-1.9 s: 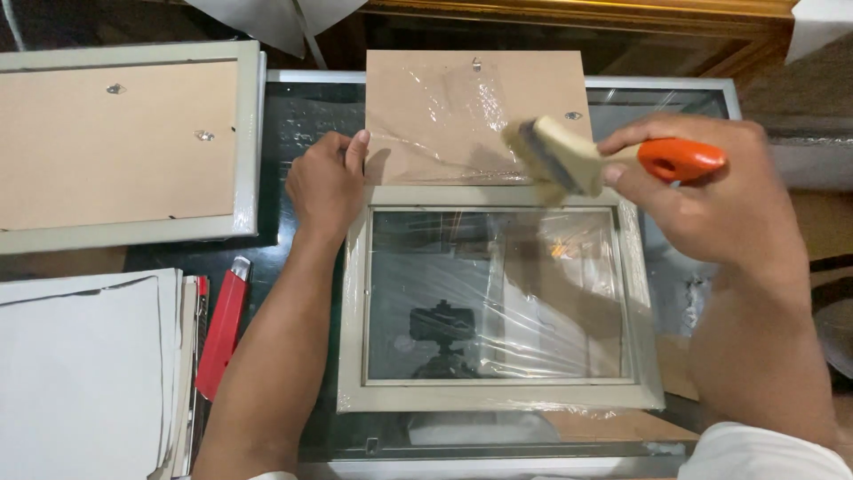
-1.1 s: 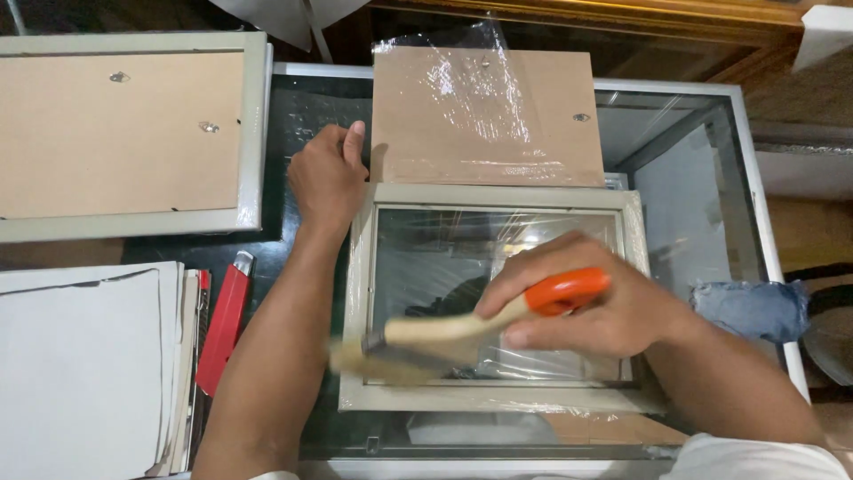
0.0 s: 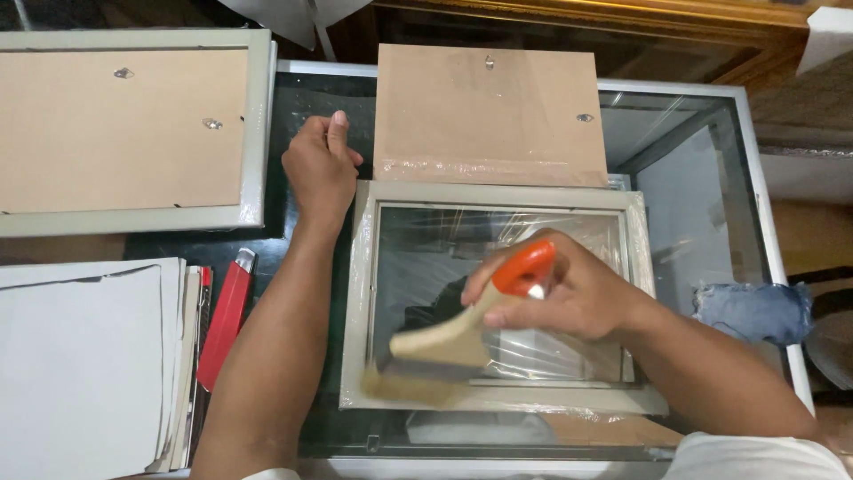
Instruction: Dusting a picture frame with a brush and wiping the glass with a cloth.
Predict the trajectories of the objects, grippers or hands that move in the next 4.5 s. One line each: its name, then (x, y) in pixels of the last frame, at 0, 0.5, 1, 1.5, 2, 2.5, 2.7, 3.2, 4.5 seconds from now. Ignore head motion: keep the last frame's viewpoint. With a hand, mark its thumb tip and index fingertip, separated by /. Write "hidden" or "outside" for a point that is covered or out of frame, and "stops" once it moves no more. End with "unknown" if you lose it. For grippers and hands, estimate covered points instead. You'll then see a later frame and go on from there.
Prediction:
wide paintbrush with orange-tipped handle: (461, 332) (502, 333) (533, 343) (560, 293) (585, 220) (615, 188) (582, 325) (623, 333) (595, 280)
left hand: (335, 115)/(347, 135) (369, 126)/(362, 143) (371, 129)/(359, 148) stops
right hand: (495, 322)/(475, 305) (527, 327)/(512, 315) (564, 341)/(542, 332) (605, 301)/(579, 287) (616, 234)/(601, 215) (630, 197)/(626, 179) (605, 326)/(583, 322) (665, 337)/(635, 333) (614, 273)/(620, 280)

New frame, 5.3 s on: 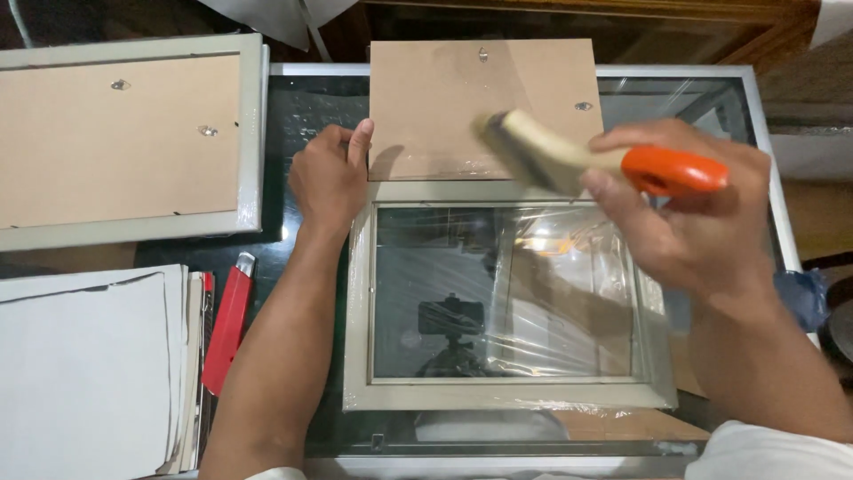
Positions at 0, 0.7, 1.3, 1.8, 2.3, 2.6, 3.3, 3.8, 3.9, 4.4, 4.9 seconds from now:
wide paintbrush with orange-tipped handle: (584, 163) (455, 325) (425, 312) (443, 336) (489, 334) (542, 160) (546, 259) (587, 208) (567, 323) (607, 227) (663, 168)
left hand: (369, 125)/(357, 154) (354, 121)/(351, 161) (347, 120)/(357, 152) (355, 123)/(358, 153) (369, 138)/(360, 160) (370, 140)/(362, 158) (368, 136)/(362, 159) stops
right hand: (595, 173)/(595, 151) (494, 333)/(472, 305) (460, 301)/(448, 280) (474, 332)/(462, 307) (523, 329)/(502, 307) (550, 191)/(551, 169) (596, 271)/(572, 253) (616, 222)/(603, 193) (611, 330)/(582, 314) (650, 244)/(626, 228) (691, 177)/(684, 148)

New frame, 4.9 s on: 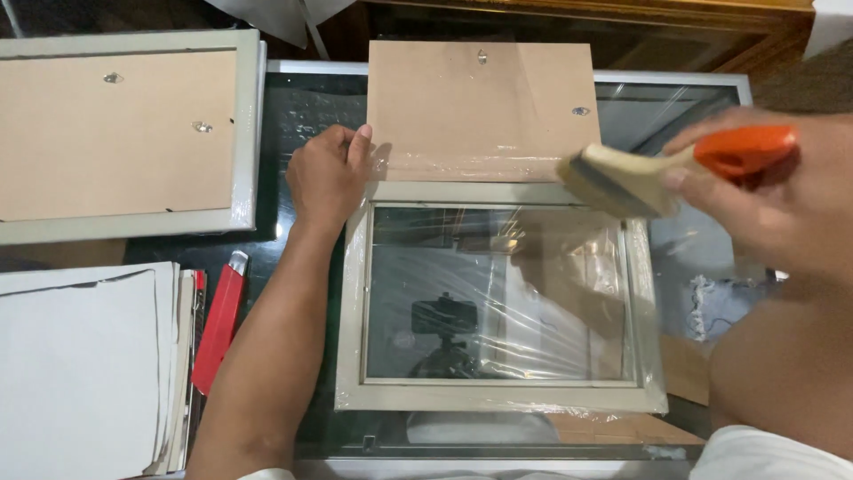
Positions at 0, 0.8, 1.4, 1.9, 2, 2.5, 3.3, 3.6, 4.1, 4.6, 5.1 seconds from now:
wide paintbrush with orange-tipped handle: (656, 171) (628, 325) (661, 308) (598, 340) (577, 303) (535, 338) (515, 181) (446, 329) (485, 175) (473, 234) (743, 211)
right hand: (683, 180)/(676, 151) (676, 319)/(646, 308) (704, 301)/(673, 300) (633, 353)/(610, 345) (593, 301)/(577, 303) (569, 349)/(544, 327) (539, 190)/(537, 170) (487, 330)/(467, 302) (505, 197)/(510, 156) (501, 255)/(498, 240) (763, 226)/(764, 214)

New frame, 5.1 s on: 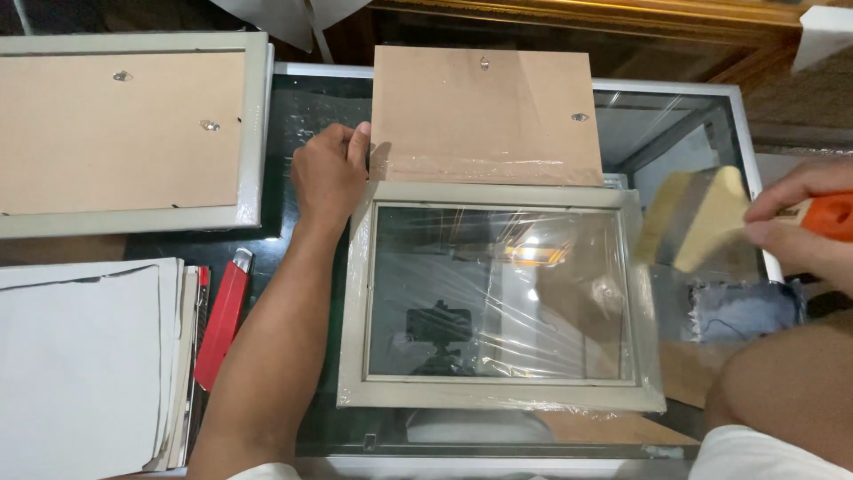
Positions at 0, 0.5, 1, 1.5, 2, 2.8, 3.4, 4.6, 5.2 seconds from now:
wide paintbrush with orange-tipped handle: (740, 217) (536, 282) (720, 193) (716, 169) (645, 172) (539, 174) (436, 250) (471, 361) (511, 411)
left hand: (363, 129)/(356, 151) (361, 127)/(354, 151) (364, 128)/(356, 152) (364, 129)/(356, 149) (364, 126)/(359, 150) (365, 125)/(355, 151) (346, 119)/(353, 144) (373, 138)/(357, 153) (375, 135)/(361, 154)
right hand: (759, 232)/(760, 221) (578, 312)/(554, 297) (743, 230)/(740, 197) (725, 186)/(737, 153) (675, 198)/(668, 161) (554, 204)/(549, 189) (475, 299)/(445, 283) (497, 412)/(478, 392) (543, 452)/(519, 443)

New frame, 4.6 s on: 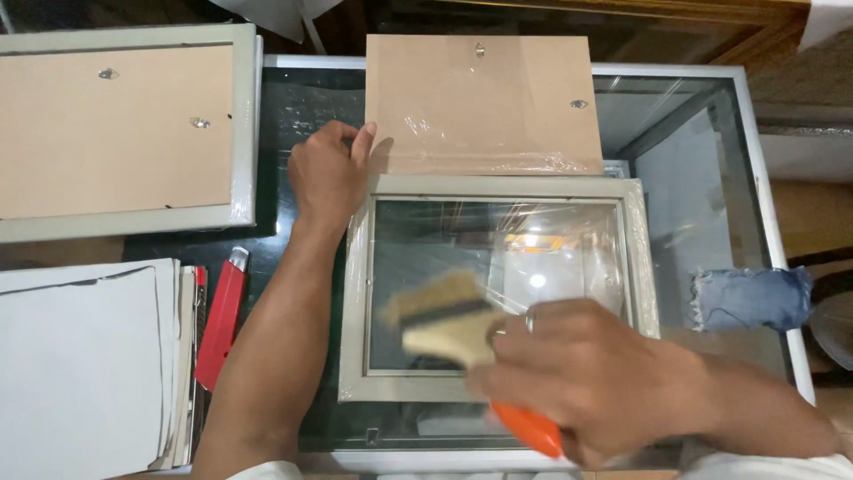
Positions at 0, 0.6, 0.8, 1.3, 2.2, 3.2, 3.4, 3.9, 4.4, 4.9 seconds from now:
wide paintbrush with orange-tipped handle: (472, 353) (513, 403) (544, 265) (543, 364) (561, 258) (615, 263) (637, 183) (586, 373) (589, 304) (483, 254)
right hand: (499, 404)/(480, 385) (546, 443)/(522, 434) (582, 303)/(569, 289) (581, 392)/(564, 393) (579, 283)/(578, 274) (653, 283)/(636, 276) (669, 198)/(667, 183) (637, 406)/(609, 385) (623, 322)/(638, 317) (525, 299)/(514, 251)

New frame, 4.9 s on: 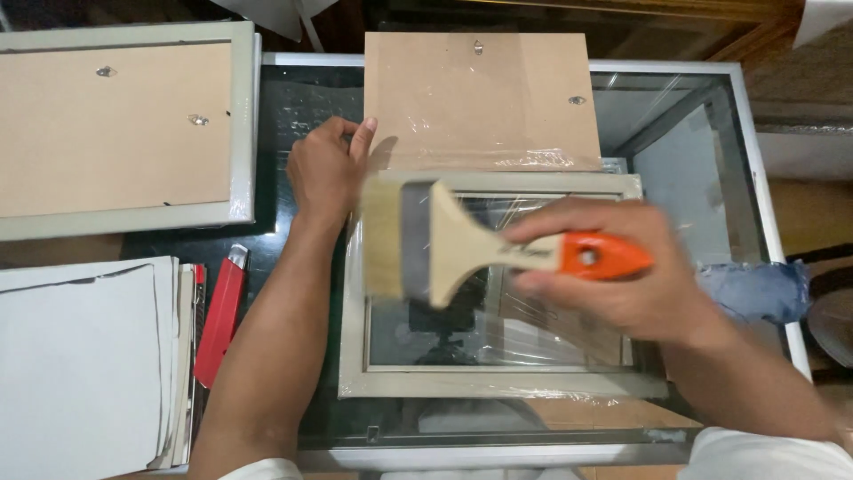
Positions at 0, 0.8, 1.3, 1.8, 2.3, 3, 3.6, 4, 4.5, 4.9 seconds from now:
wide paintbrush with orange-tipped handle: (486, 248) (506, 192) (673, 183) (612, 374) (556, 227) (429, 329) (559, 325) (557, 252) (705, 242) (445, 218)
left hand: (371, 124)/(357, 142) (371, 122)/(356, 143) (370, 124)/(356, 143) (372, 124)/(358, 142) (372, 121)/(357, 139) (337, 105)/(351, 133) (365, 125)/(355, 143) (361, 119)/(354, 144) (361, 122)/(353, 147) (354, 118)/(351, 146)
right hand: (528, 293)/(517, 245) (537, 221)/(529, 182) (698, 180)/(691, 166) (664, 390)/(631, 383) (582, 250)/(570, 229) (493, 373)/(445, 359) (610, 368)/(598, 362) (622, 291)/(588, 261) (749, 257)/(722, 234) (491, 259)/(465, 225)

